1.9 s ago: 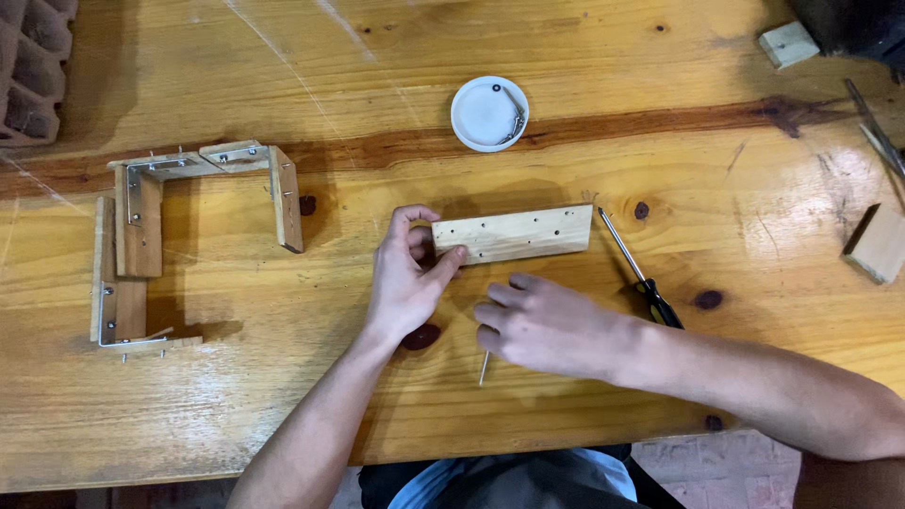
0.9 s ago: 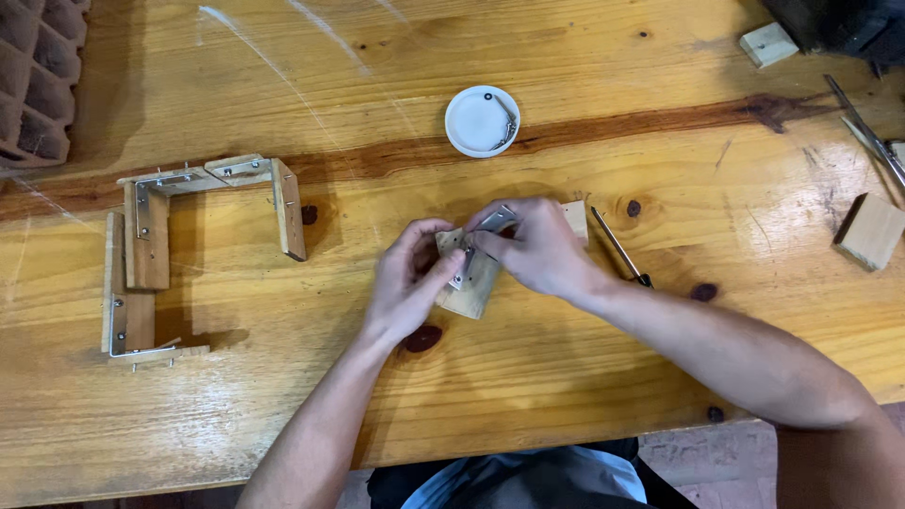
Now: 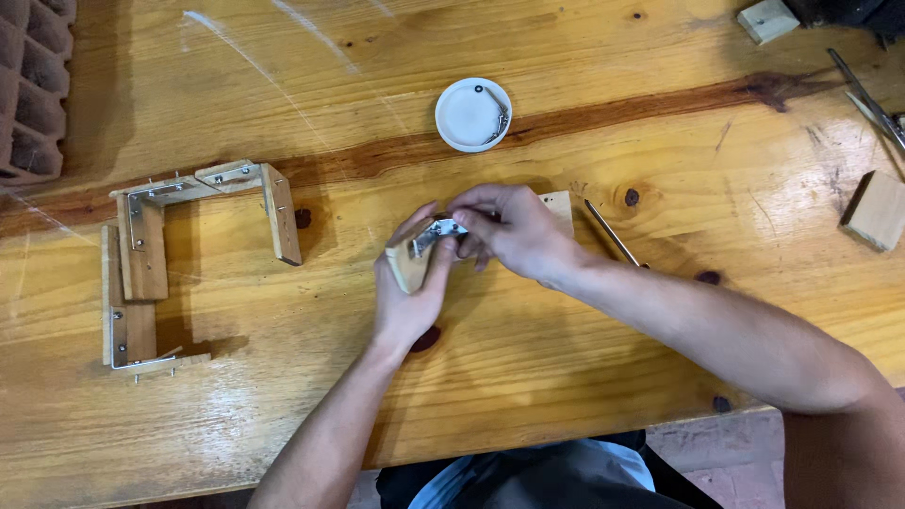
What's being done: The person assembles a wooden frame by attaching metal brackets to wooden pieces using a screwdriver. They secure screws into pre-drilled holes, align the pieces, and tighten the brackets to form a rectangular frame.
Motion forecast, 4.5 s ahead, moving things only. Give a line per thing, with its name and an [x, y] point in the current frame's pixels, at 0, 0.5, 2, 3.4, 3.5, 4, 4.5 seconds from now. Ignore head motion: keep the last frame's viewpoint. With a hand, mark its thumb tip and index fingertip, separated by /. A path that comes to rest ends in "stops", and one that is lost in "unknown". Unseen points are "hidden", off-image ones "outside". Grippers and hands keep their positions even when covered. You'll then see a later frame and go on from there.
long drilled wooden slat: [501, 228] [491, 241] [489, 246] [510, 214] [511, 214] [499, 216] [506, 208]
short wooden piece with metal L-bracket: [412, 260] [404, 261] [401, 249] [425, 231] [424, 229] stops
small metal screw: hidden hidden hidden hidden hidden [460, 179] [447, 197]
left hand: [459, 249]/[435, 207] [432, 241]/[431, 211] [429, 236]/[424, 209] [448, 217]/[444, 189] [448, 216]/[444, 190] [447, 216]/[442, 186] [448, 209]/[439, 182]
right hand: [465, 211]/[454, 209] [480, 246]/[472, 223] [476, 220]/[467, 218] [499, 136]/[502, 143] [497, 137]/[498, 143] [475, 181]/[469, 172] [465, 203]/[458, 202]

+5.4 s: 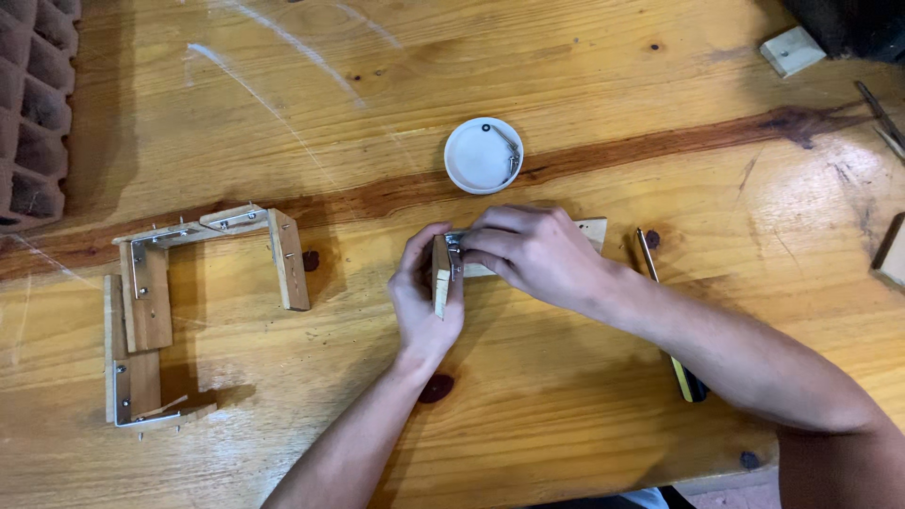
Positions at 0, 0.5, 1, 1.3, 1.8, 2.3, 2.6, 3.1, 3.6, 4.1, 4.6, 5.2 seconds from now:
long drilled wooden slat: [526, 249] [531, 247] [542, 225] [550, 222] [557, 218] [560, 230] [563, 233] [561, 228] stops
short wooden piece with metal L-bracket: [443, 273] [444, 273] [456, 273] [465, 267] [475, 275] [481, 282] [481, 283] [483, 288] [503, 300] [506, 303] stops
black and yellow screwdriver: [667, 315] [667, 315] [681, 316] [662, 319] [595, 355] [570, 348] [576, 346] [579, 347] [575, 355] [576, 361] [574, 363] [571, 354]
small metal screw: [461, 245] [468, 244] [476, 238] [488, 228] [491, 235] [496, 241] [496, 243] [499, 244] [511, 252] stops
left hand: [463, 260]/[450, 227] [465, 267]/[455, 226] [491, 246]/[470, 224] [494, 240]/[479, 221] [497, 243]/[473, 221] [492, 245]/[483, 223] [494, 246]/[485, 224] [493, 247]/[481, 227] [508, 253]/[507, 236] [512, 254]/[506, 241] stops
right hand: [471, 249]/[472, 251] [475, 255]/[491, 251] [662, 319]/[668, 304] [641, 362]/[667, 313] [608, 391]/[595, 338] [585, 383]/[565, 334] [603, 370]/[571, 328] [599, 378]/[570, 331] [588, 371]/[581, 360] [592, 367]/[574, 347] [591, 357]/[563, 355] [590, 350]/[561, 356]

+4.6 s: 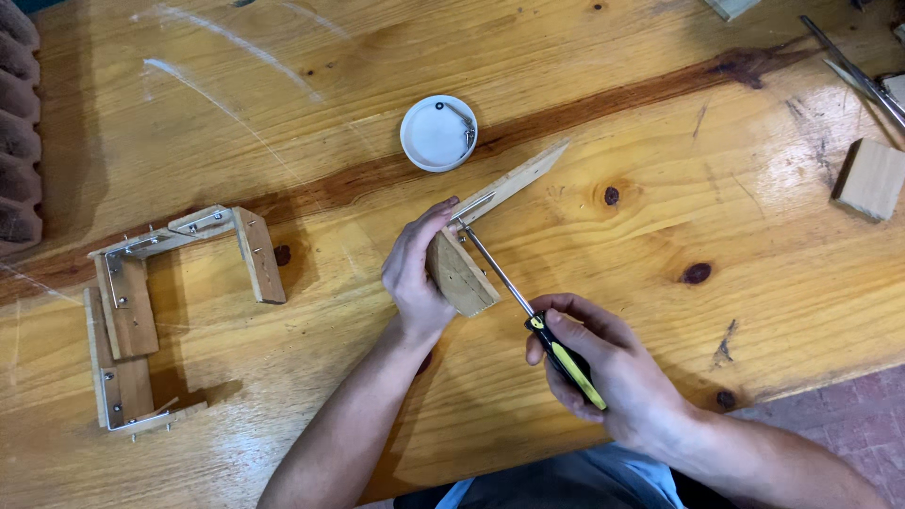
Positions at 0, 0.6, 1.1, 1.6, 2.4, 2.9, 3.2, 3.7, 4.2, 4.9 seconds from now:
long drilled wooden slat: [505, 188] [501, 186] [500, 187] [503, 185] [507, 210] [528, 234] [529, 227] [525, 221] [528, 222] [536, 226]
short wooden piece with metal L-bracket: [461, 273] [458, 272] [456, 273] [463, 276] [441, 272] [456, 284] [470, 297] stops
black and yellow screwdriver: [536, 321] [536, 314] [531, 314] [541, 317] [548, 350] [527, 221] [532, 217] [526, 220] [521, 229] [523, 235]
small metal screw: [461, 223] [459, 224] [459, 225] [463, 225] [450, 227] [471, 243] [478, 252] [476, 252] stops
left hand: [459, 222]/[456, 214] [454, 222]/[451, 210] [453, 222]/[448, 212] [463, 230]/[457, 219] [475, 247]/[451, 215] [472, 250]/[468, 233] [499, 298]/[468, 251] [504, 347]/[456, 228] [498, 332]/[460, 229] [521, 336]/[456, 230]
right hand: [551, 313]/[528, 316] [552, 308]/[528, 318] [548, 312]/[528, 322] [555, 318]/[536, 341] [533, 371]/[528, 359] [506, 244]/[510, 227] [513, 238]/[518, 227] [510, 241]/[514, 229] [514, 242]/[512, 235] [515, 249]/[515, 241]

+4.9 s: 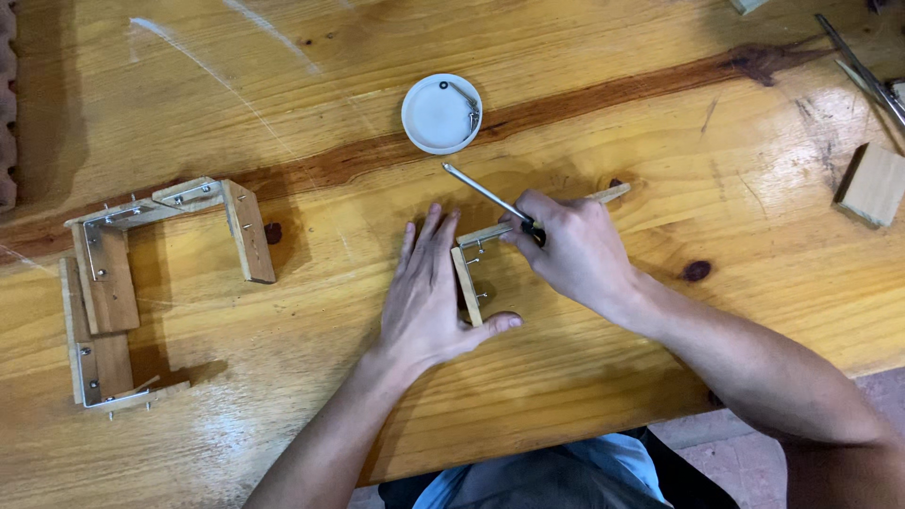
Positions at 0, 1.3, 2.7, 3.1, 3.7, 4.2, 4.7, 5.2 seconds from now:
long drilled wooden slat: [542, 215] [533, 202] [524, 189] [527, 195] [524, 192] [515, 192] stops
black and yellow screwdriver: [527, 223] [546, 324] [547, 318] [548, 320] [538, 318] [529, 322] [533, 317] [526, 319]
left hand: [522, 326]/[460, 215] [521, 328]/[461, 228] [521, 329]/[473, 229] [518, 327]/[480, 228] [514, 312]/[472, 223] [507, 313]/[466, 227] stops
right hand: [518, 238]/[519, 229] [547, 340]/[534, 312] [558, 329]/[539, 310] [545, 337]/[542, 309] [531, 336]/[543, 315] [537, 321]/[529, 342] [527, 337]/[540, 319] [533, 321]/[521, 326]

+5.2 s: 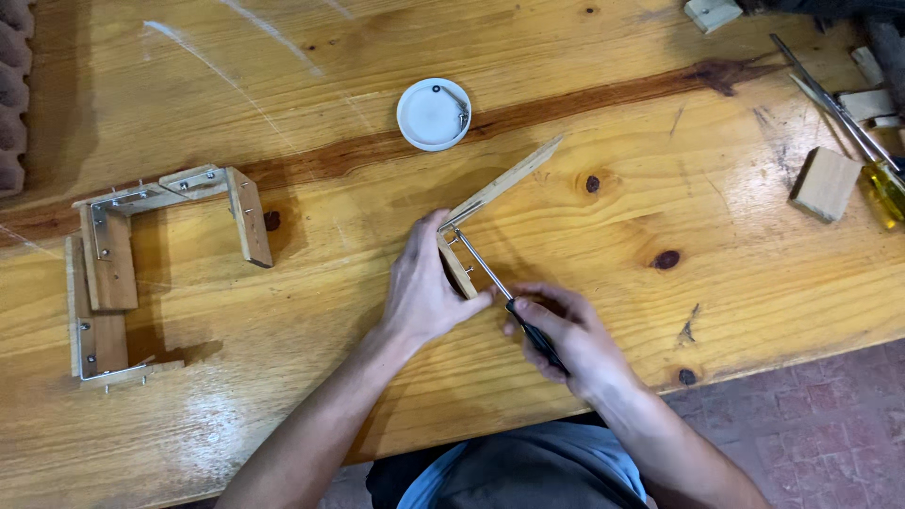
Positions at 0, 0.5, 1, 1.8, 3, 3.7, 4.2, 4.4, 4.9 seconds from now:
black and yellow screwdriver: [513, 304] [514, 307] [514, 303] [515, 300] [516, 296] [516, 297] [524, 289] stops
right hand: [519, 304]/[508, 311] [510, 320]/[512, 316] [505, 314]/[510, 301] [511, 321]/[522, 303] [526, 296]/[520, 303] [511, 305]/[518, 301] [520, 314]/[532, 301] [515, 307]/[526, 298] [516, 316]/[532, 301]

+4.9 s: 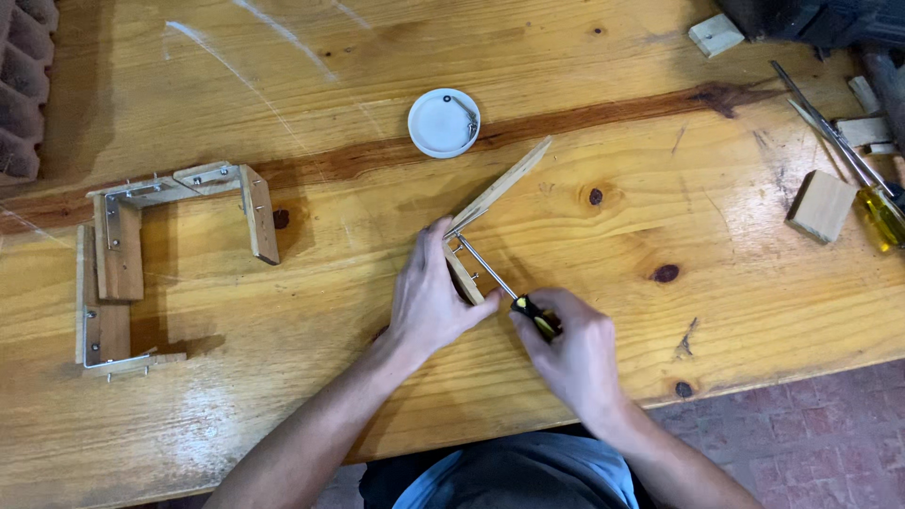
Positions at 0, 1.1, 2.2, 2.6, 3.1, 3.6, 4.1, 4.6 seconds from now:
long drilled wooden slat: [499, 187] [500, 207] [494, 213] [487, 208] [521, 215] [525, 218] [492, 214] [490, 214]
short wooden piece with metal L-bracket: [462, 273] [445, 269] [440, 276] [436, 274] [455, 282] [458, 285] [447, 273] [443, 280]
black and yellow screwdriver: [519, 303] [511, 201] [501, 190] [556, 221] [617, 231] stops
left hand: [505, 298]/[454, 220] [487, 301]/[452, 219] [453, 227]/[460, 212] [450, 223]/[449, 209] [478, 236]/[475, 217] [481, 239]/[480, 219] [457, 227]/[460, 207] [453, 231]/[454, 214]
right hand: [514, 327]/[530, 313] [498, 231]/[504, 199] [487, 213]/[493, 184] [548, 238]/[545, 221] [606, 246]/[615, 226] [602, 255]/[619, 238] [484, 158]/[484, 147] [474, 151]/[480, 152]

